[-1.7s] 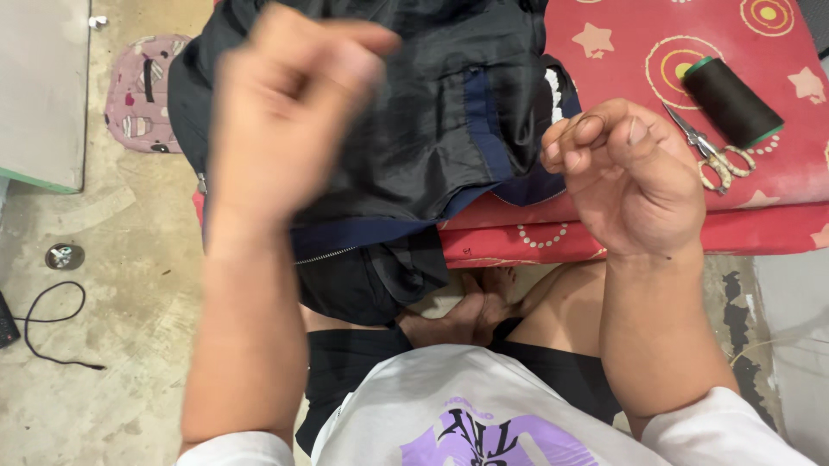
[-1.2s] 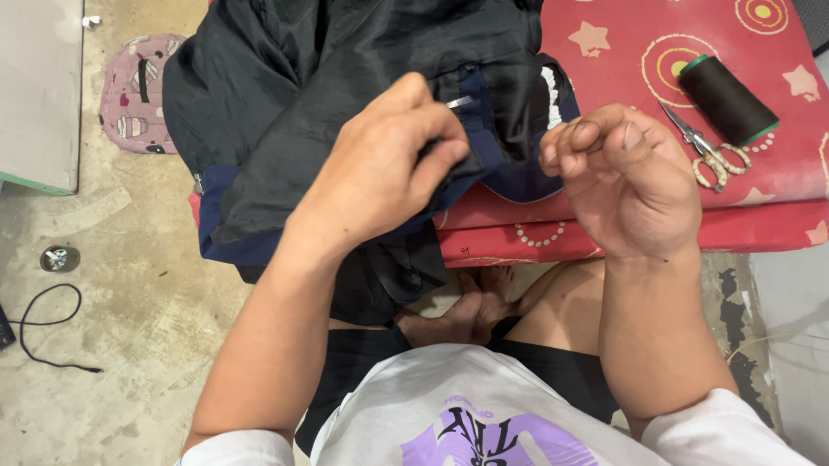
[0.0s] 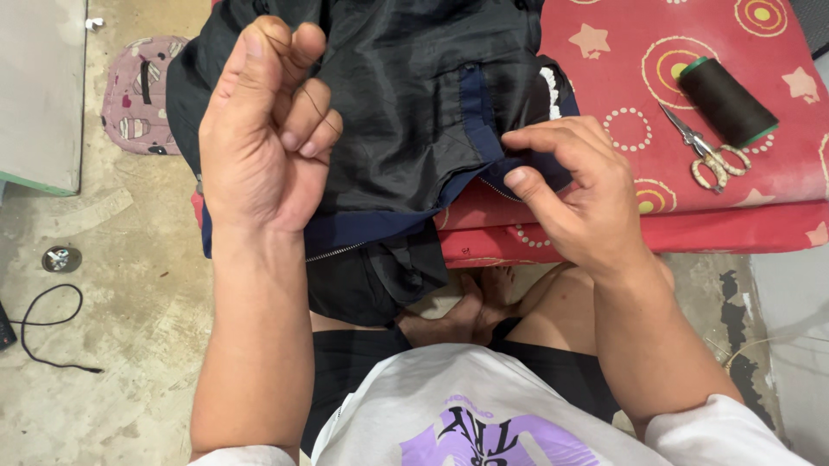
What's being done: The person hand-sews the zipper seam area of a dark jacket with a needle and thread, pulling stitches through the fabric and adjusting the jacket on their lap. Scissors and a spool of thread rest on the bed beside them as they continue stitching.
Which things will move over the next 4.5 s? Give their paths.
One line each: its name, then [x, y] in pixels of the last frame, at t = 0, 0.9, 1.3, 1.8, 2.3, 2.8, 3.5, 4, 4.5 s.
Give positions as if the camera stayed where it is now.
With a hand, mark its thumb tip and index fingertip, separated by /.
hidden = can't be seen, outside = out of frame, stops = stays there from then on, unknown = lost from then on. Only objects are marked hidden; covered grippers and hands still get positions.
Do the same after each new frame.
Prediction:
sewing needle with black thread: [282, 31] [480, 146] [472, 131] [467, 147] [477, 131] [475, 128] hidden hidden hidden
left hand: [249, 38]/[283, 62] [472, 149]/[475, 127] [468, 134]/[459, 138] [462, 146]/[455, 151] [478, 129]/[429, 166] [486, 131]/[440, 157] [601, 28]/[628, 55] [579, 47]/[629, 15] unknown
right hand: [509, 174]/[513, 142] [510, 156]/[509, 143] [502, 162]/[503, 144] [515, 149]/[517, 148] [512, 146]/[518, 145] [512, 146]/[519, 143] [584, 102]/[565, 59] [669, 87]/[648, 94] outside

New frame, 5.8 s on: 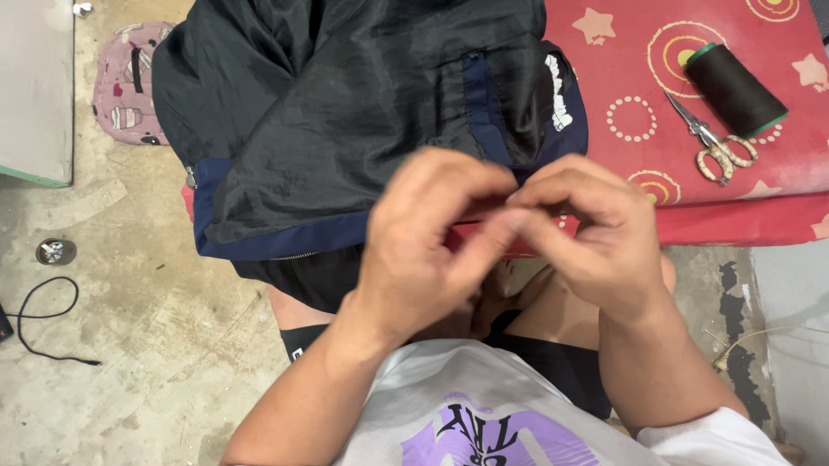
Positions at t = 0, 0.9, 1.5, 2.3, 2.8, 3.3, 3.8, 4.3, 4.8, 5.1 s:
sewing needle with black thread: [513, 207] [493, 164] [493, 162] [495, 163] stops
left hand: [508, 209]/[496, 188] [477, 168]/[480, 148] [478, 168]/[478, 152] [479, 170]/[480, 155] [482, 174]/[485, 160] [484, 175]/[489, 161] [486, 175]/[491, 164] [488, 175]/[491, 162] [498, 165]/[489, 163] [495, 166]/[484, 161]
right hand: [522, 210]/[518, 201] [519, 180]/[515, 163] [515, 176]/[512, 162] [517, 177]/[511, 161] [513, 175]/[513, 165] [515, 173]/[514, 164] [515, 170]/[513, 164] [510, 168]/[513, 165] [511, 167]/[545, 162] [506, 173]/[540, 166]

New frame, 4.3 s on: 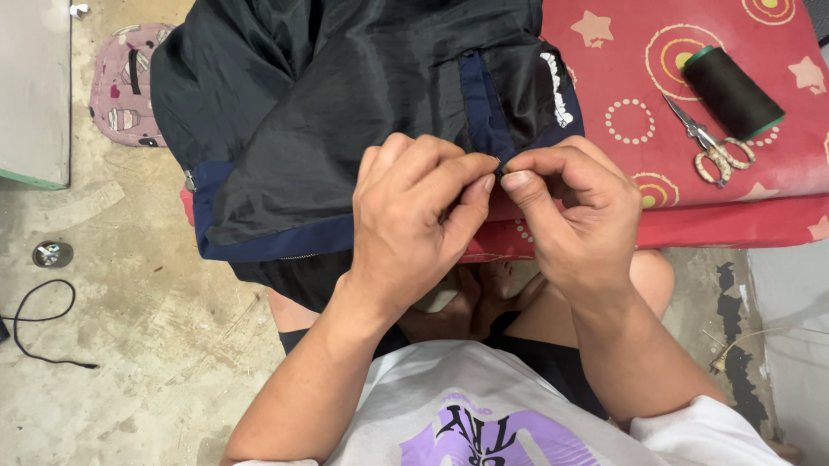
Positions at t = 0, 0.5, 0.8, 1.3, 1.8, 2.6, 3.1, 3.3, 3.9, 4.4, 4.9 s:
sewing needle with black thread: [500, 168] [503, 168] [499, 169] [489, 152] [191, 8] [433, 151] [438, 156] [440, 159] [447, 166] [430, 126] [345, 72]
left hand: [487, 178]/[490, 165] [497, 168]/[488, 166] [494, 168]/[483, 163] [483, 153]/[478, 155] [159, 3]/[203, 8] [457, 151]/[457, 126] [77, 12]/[100, 46] [68, 17]/[68, 36] [476, 163]/[479, 143] [428, 131]/[429, 143] [328, 71]/[347, 98]
right hand: [509, 171]/[512, 167] [510, 170]/[543, 165] [505, 175]/[538, 168] [514, 162]/[519, 159] [514, 178]/[520, 147] [609, 101]/[626, 97] [614, 133]/[588, 124] [573, 135]/[571, 126] [551, 152]/[553, 138] [510, 177]/[525, 140] [495, 184]/[502, 154]

